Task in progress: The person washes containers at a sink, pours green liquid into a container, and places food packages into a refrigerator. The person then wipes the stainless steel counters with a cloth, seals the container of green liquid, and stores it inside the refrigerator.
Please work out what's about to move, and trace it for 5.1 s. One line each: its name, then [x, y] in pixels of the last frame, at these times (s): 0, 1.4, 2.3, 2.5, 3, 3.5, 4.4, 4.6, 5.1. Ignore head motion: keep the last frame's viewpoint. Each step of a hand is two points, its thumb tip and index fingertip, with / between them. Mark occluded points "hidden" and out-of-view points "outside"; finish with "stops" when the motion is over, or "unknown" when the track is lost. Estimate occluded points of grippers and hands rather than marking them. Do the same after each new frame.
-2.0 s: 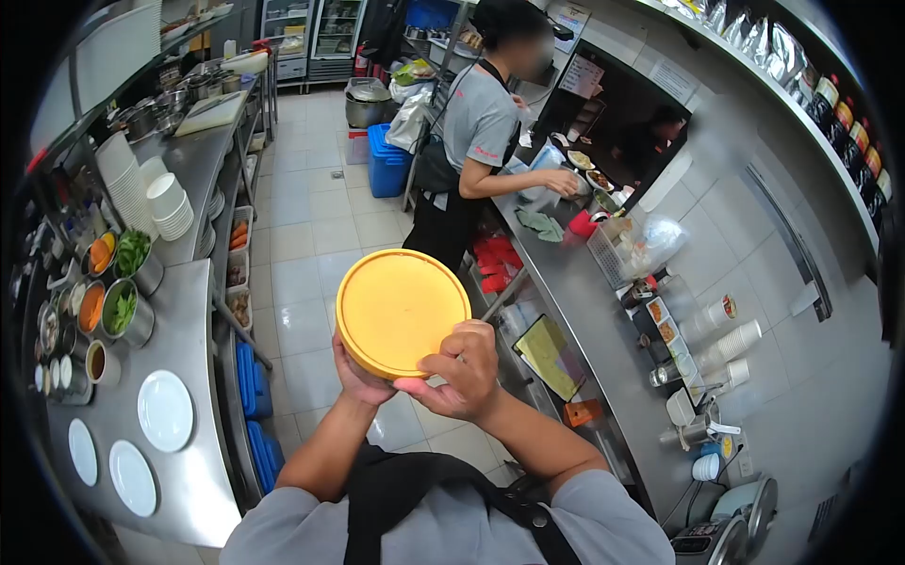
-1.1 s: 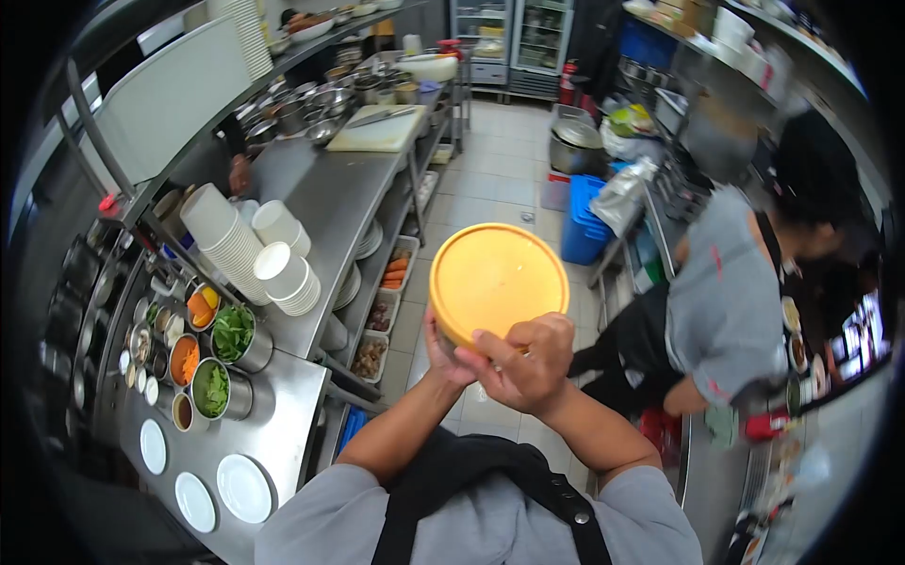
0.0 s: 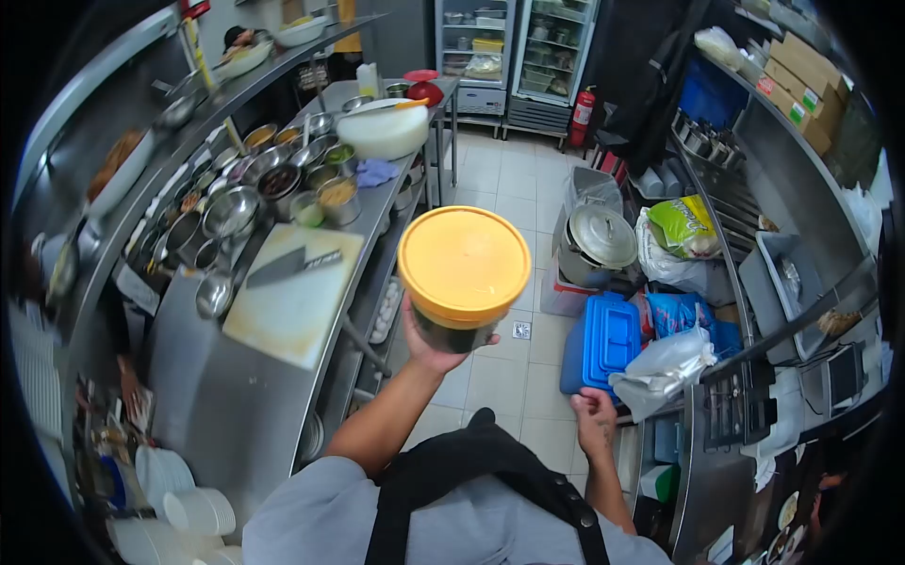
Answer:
clear plastic tub with yellow lid: [462, 278] [514, 42] [573, 28] [585, 27] [594, 16] [609, 17] [614, 6] outside hidden
glass refrigerator door: [553, 49] [553, 49] [553, 49] [553, 49] [553, 49] [553, 25] [553, 13] [547, 11] [556, 2]
left hand: [404, 289]/[468, 266] [505, 41]/[523, 44] [563, 33]/[575, 36] [576, 31]/[587, 34] [590, 23]/[591, 24] [596, 14]/[593, 12] [598, 13]/[595, 14] [595, 13]/[590, 13] [587, 15]/[585, 15]
right hand: [573, 398]/[583, 390] [555, 92]/[562, 89] [566, 27]/[573, 21] [581, 26]/[586, 20] [595, 17]/[602, 13] [614, 18]/[621, 14] [618, 7]/[624, 6] outside outside

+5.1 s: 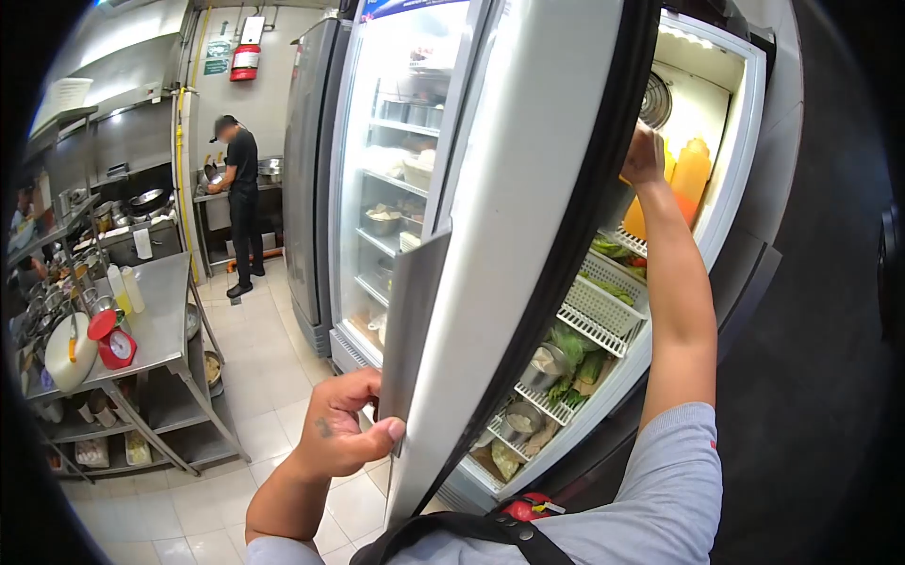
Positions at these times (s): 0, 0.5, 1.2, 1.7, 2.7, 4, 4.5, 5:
glass refrigerator door: [495, 240] [522, 246] [528, 321] [415, 312] stops
left hand: [402, 423]/[399, 409] [490, 434]/[486, 423] [602, 433]/[608, 402] [280, 517]/[281, 523] outside outside unknown
right hand: [587, 138]/[622, 137] [591, 143]/[618, 143] [663, 365]/[689, 338] [316, 423]/[321, 419] [97, 420]/[99, 418] unknown

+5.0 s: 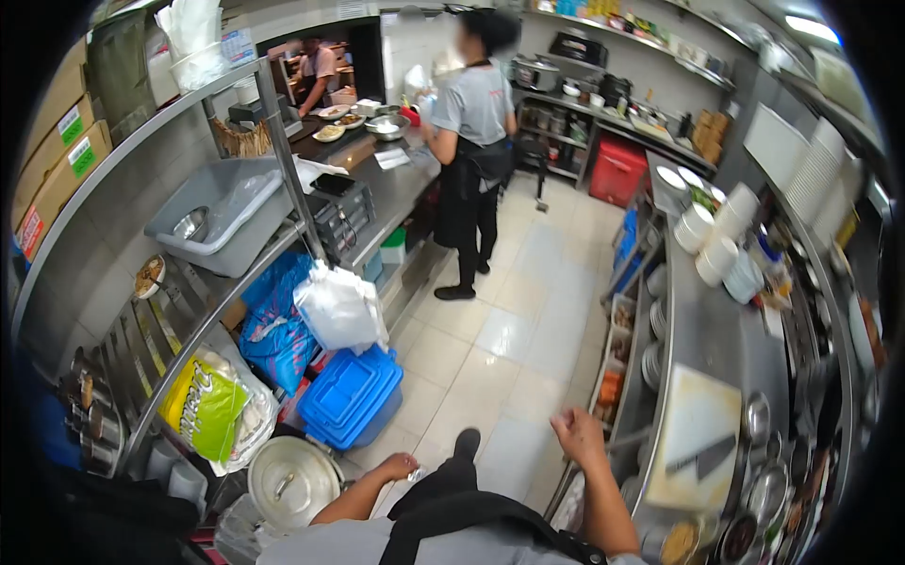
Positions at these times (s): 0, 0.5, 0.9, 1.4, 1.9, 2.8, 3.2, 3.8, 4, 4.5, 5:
pale green cleaning cloth: hidden hidden [613, 113] [613, 113] [613, 113] [613, 113] [609, 112] [561, 100] [554, 99] [601, 113] [617, 116]
left hand: [418, 467]/[415, 465] [520, 276]/[519, 279] [488, 308]/[484, 313] [529, 244]/[528, 249] [566, 165]/[566, 167] [544, 154]/[544, 157] [562, 125]/[562, 127] [584, 144]/[584, 148] [601, 154]/[601, 156] [583, 144]/[582, 146] [605, 174]/[605, 177]
right hand: [555, 427]/[568, 423] [589, 417]/[592, 419] [614, 273]/[617, 283] [603, 205]/[606, 211] [614, 171]/[618, 176] [606, 115]/[606, 115] [610, 106]/[611, 103] [559, 95]/[557, 94] [555, 95]/[551, 93] [601, 107]/[598, 105] [622, 109]/[619, 107]

